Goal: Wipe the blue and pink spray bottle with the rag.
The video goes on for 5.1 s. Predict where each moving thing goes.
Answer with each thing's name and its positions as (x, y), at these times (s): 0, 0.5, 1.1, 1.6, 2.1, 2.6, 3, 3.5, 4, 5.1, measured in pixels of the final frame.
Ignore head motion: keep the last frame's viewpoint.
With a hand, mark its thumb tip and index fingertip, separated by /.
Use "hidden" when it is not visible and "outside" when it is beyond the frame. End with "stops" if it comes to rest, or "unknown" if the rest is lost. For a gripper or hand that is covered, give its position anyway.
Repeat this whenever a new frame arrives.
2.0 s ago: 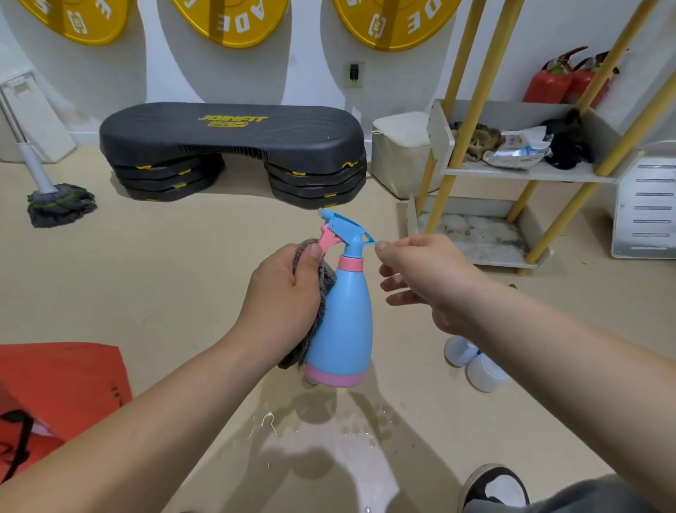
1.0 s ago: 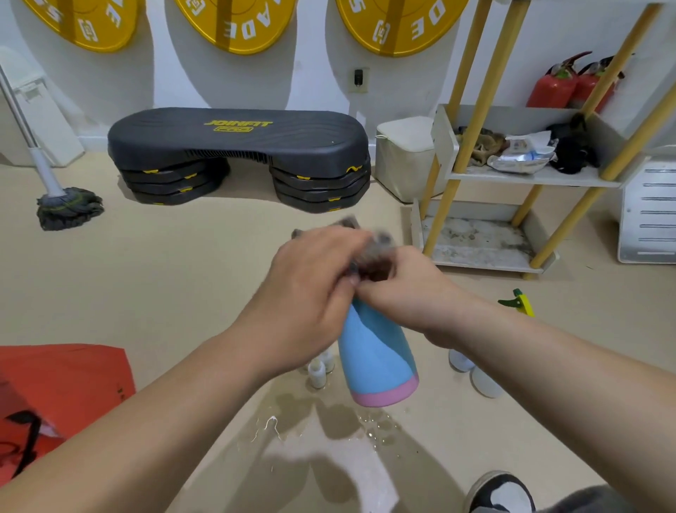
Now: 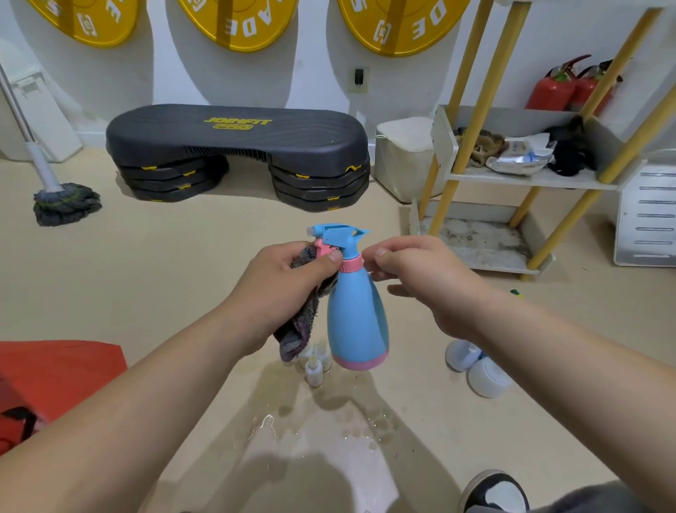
blue and pink spray bottle: (356, 307) (364, 308) (354, 329) (362, 334) (389, 318) (368, 313) (383, 323) (372, 311) (360, 330) (398, 352)
gray striped rag: (301, 317) (345, 322) (311, 316) (312, 320) (362, 314) (329, 291) (357, 307) (325, 286) (331, 283) (373, 349)
left hand: (337, 250)/(324, 282) (360, 291)/(377, 287) (331, 258)/(357, 268) (349, 282)/(367, 282) (365, 287)/(366, 248) (316, 246)/(327, 262) (369, 269)/(364, 262) (339, 257)/(337, 262) (322, 251)/(328, 255) (379, 323)/(369, 337)
right hand: (377, 258)/(361, 263) (352, 268)/(363, 268) (368, 240)/(360, 258) (369, 235)/(361, 256) (358, 230)/(368, 257) (382, 215)/(373, 235) (367, 229)/(365, 255) (349, 258)/(353, 272) (377, 283)/(335, 270) (386, 318)/(391, 312)

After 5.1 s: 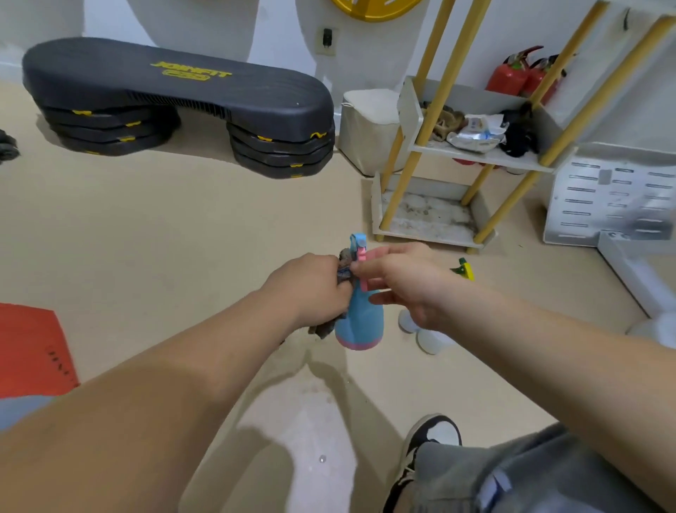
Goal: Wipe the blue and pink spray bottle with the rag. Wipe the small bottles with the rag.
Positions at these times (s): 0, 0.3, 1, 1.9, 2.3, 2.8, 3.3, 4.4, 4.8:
blue and pink spray bottle: (360, 307) (385, 328) (416, 335) (412, 346) stops
gray striped rag: (338, 301) (371, 314) (370, 348) (261, 366) (252, 381) (240, 373) (232, 377) (238, 264) (254, 238)
small white spray bottle: (275, 335) (275, 335) (275, 335) (275, 335) (275, 335) (274, 332) (277, 330) (289, 236) (302, 231)
left hand: (345, 278)/(335, 290) (380, 307)/(367, 312) (377, 329)/(368, 337) (250, 365)/(263, 356) (245, 355)/(234, 364) (228, 338)/(219, 352) (227, 328)/(221, 346) (243, 209)/(250, 208) (226, 234)/(265, 174)
right hand: (352, 272)/(356, 268) (400, 300)/(401, 301) (428, 341)/(427, 340) (268, 326)/(258, 350) (280, 351)/(279, 367) (264, 334)/(279, 333) (267, 331)/(277, 331) (272, 240)/(288, 227) (274, 236)/(294, 223)

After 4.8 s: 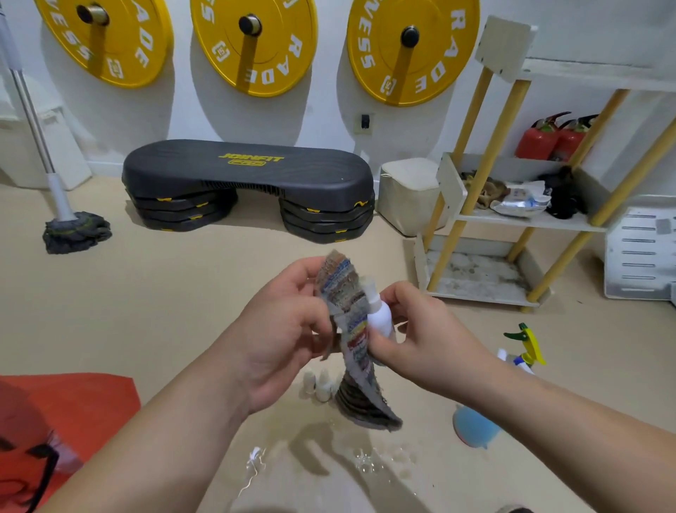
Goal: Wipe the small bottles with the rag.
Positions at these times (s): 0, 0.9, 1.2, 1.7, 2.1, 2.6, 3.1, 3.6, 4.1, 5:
gray striped rag: (354, 338) (339, 315) (355, 312) (312, 302) (375, 335) (351, 356) (380, 364) (368, 360) (396, 311) (393, 381)
small white spray bottle: (378, 317) (376, 316) (373, 338) (384, 343) (379, 357) (385, 320) (404, 318) (396, 332) (395, 277) (374, 331)
left hand: (332, 337)/(359, 281) (344, 274)/(357, 274) (359, 281)/(380, 287) (306, 266)/(327, 266) (374, 296)/(397, 298) (350, 298)/(378, 309) (377, 322)/(396, 339) (367, 307)/(390, 315) (401, 321)/(407, 282) (364, 305)/(392, 322)
right hand: (365, 332)/(377, 316) (378, 329)/(379, 311) (369, 332)/(373, 322) (383, 324)/(377, 329) (381, 331)/(379, 326) (403, 311)/(383, 308) (414, 275)/(411, 289) (412, 287)/(395, 289) (389, 282)/(395, 290) (402, 274)/(400, 292)

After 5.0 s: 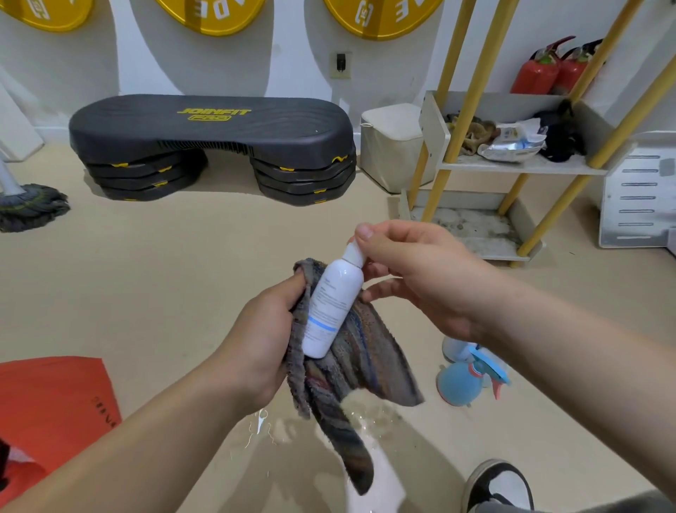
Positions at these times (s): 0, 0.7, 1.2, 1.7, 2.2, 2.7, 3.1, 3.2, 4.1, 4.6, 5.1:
gray striped rag: (349, 360) (346, 300) (326, 365) (356, 348) (328, 369) (328, 387) (337, 372) (351, 393) (366, 391) (346, 332) (331, 350)
small white spray bottle: (333, 301) (341, 293) (347, 288) (355, 298) (355, 285) (353, 296) (335, 327) (326, 324) (344, 317) (352, 287) (356, 321)
left hand: (314, 272)/(349, 291) (351, 290)/(365, 272) (316, 282)/(340, 322) (320, 273)/(360, 292) (317, 270)/(343, 302) (310, 268)/(338, 306) (327, 263)/(351, 280) (314, 252)/(353, 275) (334, 274)/(377, 300) (372, 309)/(365, 276) (342, 265)/(367, 261)
right hand: (354, 232)/(354, 255) (335, 250)/(360, 271) (368, 223)/(377, 239) (359, 239)/(375, 257) (372, 224)/(391, 241) (369, 238)/(365, 252) (336, 253)/(349, 277) (345, 258)/(345, 270) (357, 257)/(348, 265) (349, 282)/(351, 279) (342, 283)/(346, 279)

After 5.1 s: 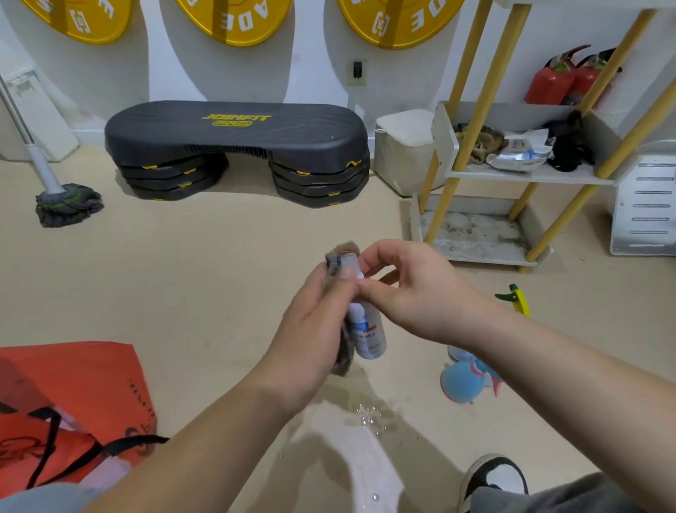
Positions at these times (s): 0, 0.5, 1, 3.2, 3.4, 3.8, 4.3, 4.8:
gray striped rag: (341, 338) (337, 339) (372, 345) (382, 375) (382, 376) (365, 382) (308, 398) (306, 382)
small white spray bottle: (363, 315) (359, 321) (345, 349) (438, 351) (437, 355) (433, 357) (427, 359) (427, 359)
left hand: (353, 267)/(374, 264) (346, 268)/(373, 273) (336, 277)/(363, 287) (371, 337)/(379, 347) (369, 342)/(380, 352) (355, 343)/(363, 355) (316, 365)/(315, 373) (310, 357)/(311, 365)
right hand: (352, 283)/(355, 280) (349, 285)/(360, 282) (351, 290)/(348, 298) (439, 353)/(436, 352) (443, 357)/(439, 359) (423, 344)/(430, 340) (347, 359)/(351, 363) (321, 355)/(330, 348)

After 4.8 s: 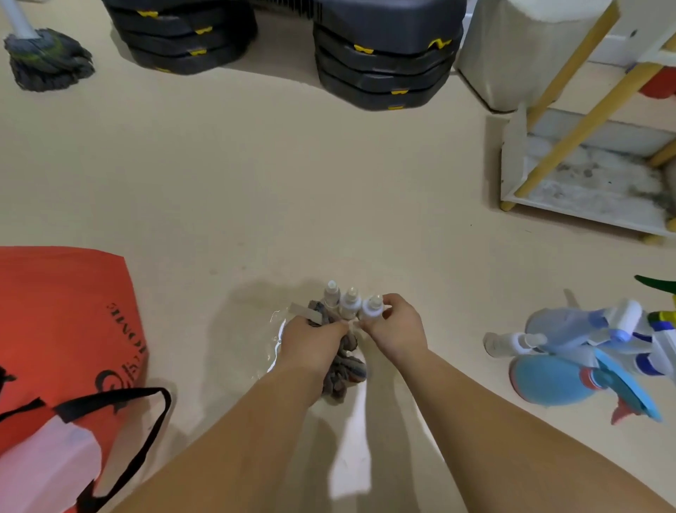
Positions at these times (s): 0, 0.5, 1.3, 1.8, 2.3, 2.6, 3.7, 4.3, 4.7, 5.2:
gray striped rag: (342, 360) (330, 355) (425, 297) (424, 351) (455, 205) (476, 257) (451, 271) (530, 166) (462, 246) (563, 254)
small white spray bottle: (372, 308) (382, 309) (542, 265) (523, 291) (518, 292) (523, 297) (566, 304) (591, 310) (551, 272) (566, 265)
left hand: (351, 326)/(351, 336) (322, 319)/(332, 322) (455, 191)/(467, 212) (501, 230)/(491, 257) (450, 114)/(465, 153) (437, 202)/(539, 148) (464, 169)/(520, 201) (597, 170)/(648, 177) (453, 128)/(518, 172) (617, 96)/(590, 243)
right hand: (361, 316)/(374, 307) (374, 318)/(382, 310) (578, 275)/(534, 222) (561, 267)/(489, 221) (531, 270)/(495, 235) (518, 270)/(496, 244) (604, 305)/(514, 234) (541, 284)/(605, 266) (537, 308)/(550, 243) (549, 290)/(535, 192)

